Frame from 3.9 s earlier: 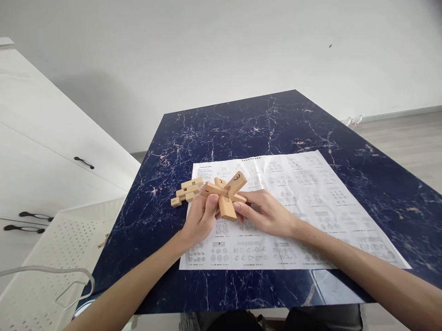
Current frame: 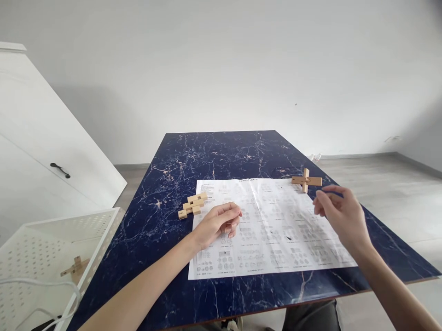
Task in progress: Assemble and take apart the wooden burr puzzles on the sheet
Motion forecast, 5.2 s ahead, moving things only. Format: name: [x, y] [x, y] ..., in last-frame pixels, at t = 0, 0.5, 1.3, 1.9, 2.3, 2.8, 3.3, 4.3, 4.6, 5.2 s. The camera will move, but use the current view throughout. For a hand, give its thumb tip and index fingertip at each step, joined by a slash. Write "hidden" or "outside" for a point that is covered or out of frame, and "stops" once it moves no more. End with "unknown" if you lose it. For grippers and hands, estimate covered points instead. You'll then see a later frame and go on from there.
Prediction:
notched wooden piece marked 1: [193, 204] [193, 204] [196, 208] [204, 218] [204, 212] [250, 219] [247, 219] [255, 226] stops
notched wooden piece marked 2: [198, 198] [198, 198] [198, 201] [208, 210] [209, 204] [255, 211] [254, 212] [254, 216] stops
notched wooden piece marked 3: [189, 211] [189, 211] [194, 216] [201, 226] [201, 221] [247, 228] [243, 228] [253, 246] [254, 251] [239, 211]
left hand: [242, 209]/[240, 220] [235, 222]/[233, 220] [201, 217]/[196, 198] [210, 229]/[206, 206] [211, 223]/[207, 200] [261, 234]/[254, 208] [252, 239]/[252, 214] [252, 253]/[250, 238] [255, 259]/[248, 247] [240, 208]/[240, 217]
right hand: [314, 192]/[323, 193] [301, 236]/[299, 240] [302, 236]/[301, 238] [305, 231]/[305, 235] [308, 230]/[304, 235] [312, 229]/[304, 235] [312, 227]/[305, 235] [312, 229]/[304, 236] [312, 230]/[305, 236] [281, 238]/[273, 233]

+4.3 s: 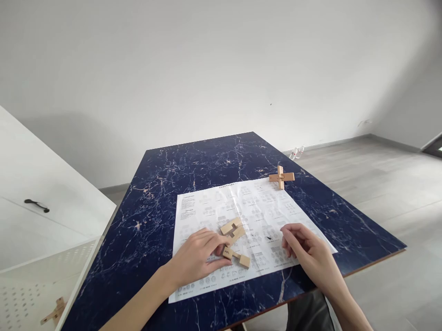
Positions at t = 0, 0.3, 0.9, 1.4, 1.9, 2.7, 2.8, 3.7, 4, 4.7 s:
notched wooden piece marked 1: [235, 234] [235, 234] [235, 234] [233, 237] [239, 239] [267, 225] [265, 225] [243, 256] [240, 260] [222, 236]
notched wooden piece marked 3: [236, 257] [237, 262] [215, 225] [215, 221] [215, 218] [216, 220] [216, 220] [226, 249] [230, 262] [241, 263]
left hand: [231, 265]/[229, 249] [234, 271]/[229, 259] [211, 222]/[216, 230] [209, 217]/[217, 226] [208, 214]/[215, 224] [211, 216]/[217, 225] [212, 217]/[217, 225] [234, 258]/[234, 241] [230, 262]/[234, 239] [214, 223]/[214, 238]
right hand: [285, 231]/[282, 238] [285, 231]/[282, 237] [257, 245]/[251, 241] [247, 245]/[237, 233] [245, 242]/[243, 238] [273, 223]/[262, 230] [271, 224]/[260, 231] [244, 252]/[233, 257] [240, 257]/[231, 263] [242, 245]/[234, 250]

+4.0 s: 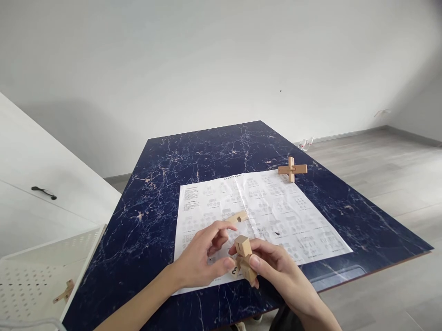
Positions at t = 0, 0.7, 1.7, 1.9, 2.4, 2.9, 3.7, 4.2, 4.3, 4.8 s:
notched wooden piece marked 1: [246, 257] [227, 230] [235, 241] [236, 241] [236, 233] [237, 237] [238, 249] [236, 258] [236, 258] [235, 263]
notched wooden piece marked 3: [236, 260] [249, 262] [250, 269] [243, 261] [241, 243] [239, 245] [240, 246] [240, 248] [239, 248] [237, 251]
left hand: [236, 260]/[239, 233] [218, 217]/[218, 232] [236, 244]/[244, 229] [238, 251]/[243, 221] [239, 252]/[244, 220] [245, 260]/[244, 220] [246, 266]/[248, 236] [235, 242]/[242, 241] [235, 243]/[242, 242] [234, 246]/[238, 247]
right hand: [247, 254]/[236, 259] [248, 240]/[239, 245] [246, 252]/[239, 248] [245, 251]/[241, 247] [250, 242]/[247, 247] [246, 247]/[248, 250] [244, 252]/[244, 255] [245, 249]/[246, 262] [245, 249]/[248, 267] [243, 247]/[253, 271]

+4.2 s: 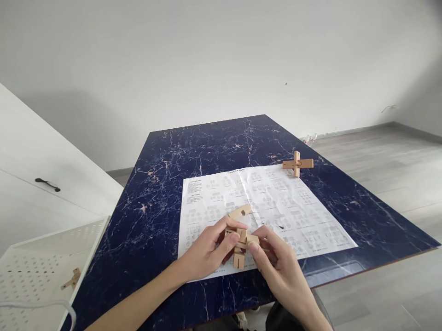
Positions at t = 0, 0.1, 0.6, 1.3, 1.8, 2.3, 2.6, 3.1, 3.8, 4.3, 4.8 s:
notched wooden piece marked 1: [240, 250] [240, 250] [239, 254] [231, 239] [213, 214] [223, 214] [226, 217] [223, 213] [233, 227] [227, 216] [230, 221]
notched wooden piece marked 2: [240, 212] [240, 212] [240, 212] [240, 212] [240, 212] [240, 212] [240, 212] [240, 212] [251, 228] [253, 228] [253, 225]
notched wooden piece marked 3: [244, 240] [244, 240] [241, 243] [236, 230] [216, 204] [222, 207] [225, 209] [221, 209] [232, 221] [225, 211] [228, 214]
left hand: [240, 234]/[246, 234] [240, 235]/[246, 235] [239, 238]/[242, 239] [232, 219]/[240, 226] [210, 198]/[220, 200] [217, 201]/[229, 201] [221, 205]/[233, 205] [237, 228]/[228, 202] [245, 240]/[241, 222] [240, 230]/[230, 206] [244, 237]/[233, 208]
right hand: [250, 241]/[250, 254] [250, 241]/[252, 258] [248, 239]/[258, 263] [256, 233]/[251, 257] [247, 237]/[252, 259] [246, 239]/[252, 260] [246, 239]/[251, 260] [246, 239]/[251, 260] [250, 237]/[252, 215] [248, 240]/[255, 215] [261, 231]/[255, 219]

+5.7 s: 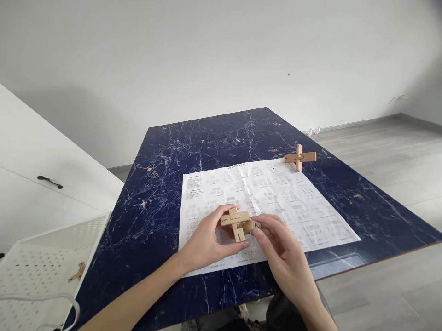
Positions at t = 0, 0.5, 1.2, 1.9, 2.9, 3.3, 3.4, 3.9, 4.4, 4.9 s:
notched wooden piece marked 1: [237, 225] [238, 227] [240, 235] [244, 244] [240, 231] [240, 236] [239, 234] [241, 240] [241, 253] [242, 252]
notched wooden piece marked 2: [247, 225] [246, 226] [247, 229] [246, 241] [247, 234] [247, 234] [244, 229] [247, 233] [248, 246] [244, 251]
notched wooden piece marked 3: [235, 218] [234, 219] [234, 225] [235, 234] [238, 238] [235, 233] [232, 228] [233, 229] [234, 238] [241, 247]
left hand: [250, 245]/[242, 211] [250, 244]/[239, 211] [252, 253]/[245, 217] [256, 268]/[252, 226] [249, 243]/[244, 219] [248, 246]/[242, 218] [247, 245]/[240, 213] [255, 271]/[250, 222] [256, 292]/[255, 236] [256, 289]/[258, 235]
right hand: [258, 231]/[251, 221] [260, 231]/[252, 220] [256, 236]/[250, 225] [255, 244]/[246, 236] [244, 241]/[250, 226] [245, 243]/[250, 226] [247, 243]/[251, 224] [252, 236]/[246, 232] [251, 247]/[244, 260] [265, 242]/[261, 268]

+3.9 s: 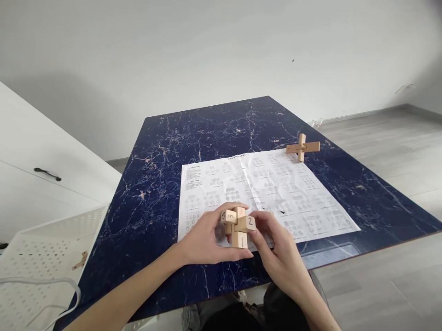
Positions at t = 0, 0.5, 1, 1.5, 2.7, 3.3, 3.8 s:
notched wooden piece marked 1: [240, 230] [239, 243] [241, 242] [244, 245] [312, 167] stops
notched wooden piece marked 2: [246, 223] [248, 236] [243, 241] [250, 246] [314, 164] stops
notched wooden piece marked 3: [231, 219] [233, 228] [240, 236] [237, 242] [309, 167] stops
left hand: [254, 260]/[249, 213] [254, 281]/[254, 226] [255, 277]/[257, 225] [253, 271]/[258, 222] [237, 218]/[238, 203] [229, 218]/[233, 217] [210, 249]/[208, 246]
right hand: [251, 226]/[245, 222] [250, 236]/[242, 249] [264, 231]/[259, 257] [255, 229]/[266, 263] [321, 166]/[322, 185] [305, 207]/[304, 217] [311, 210]/[307, 219]

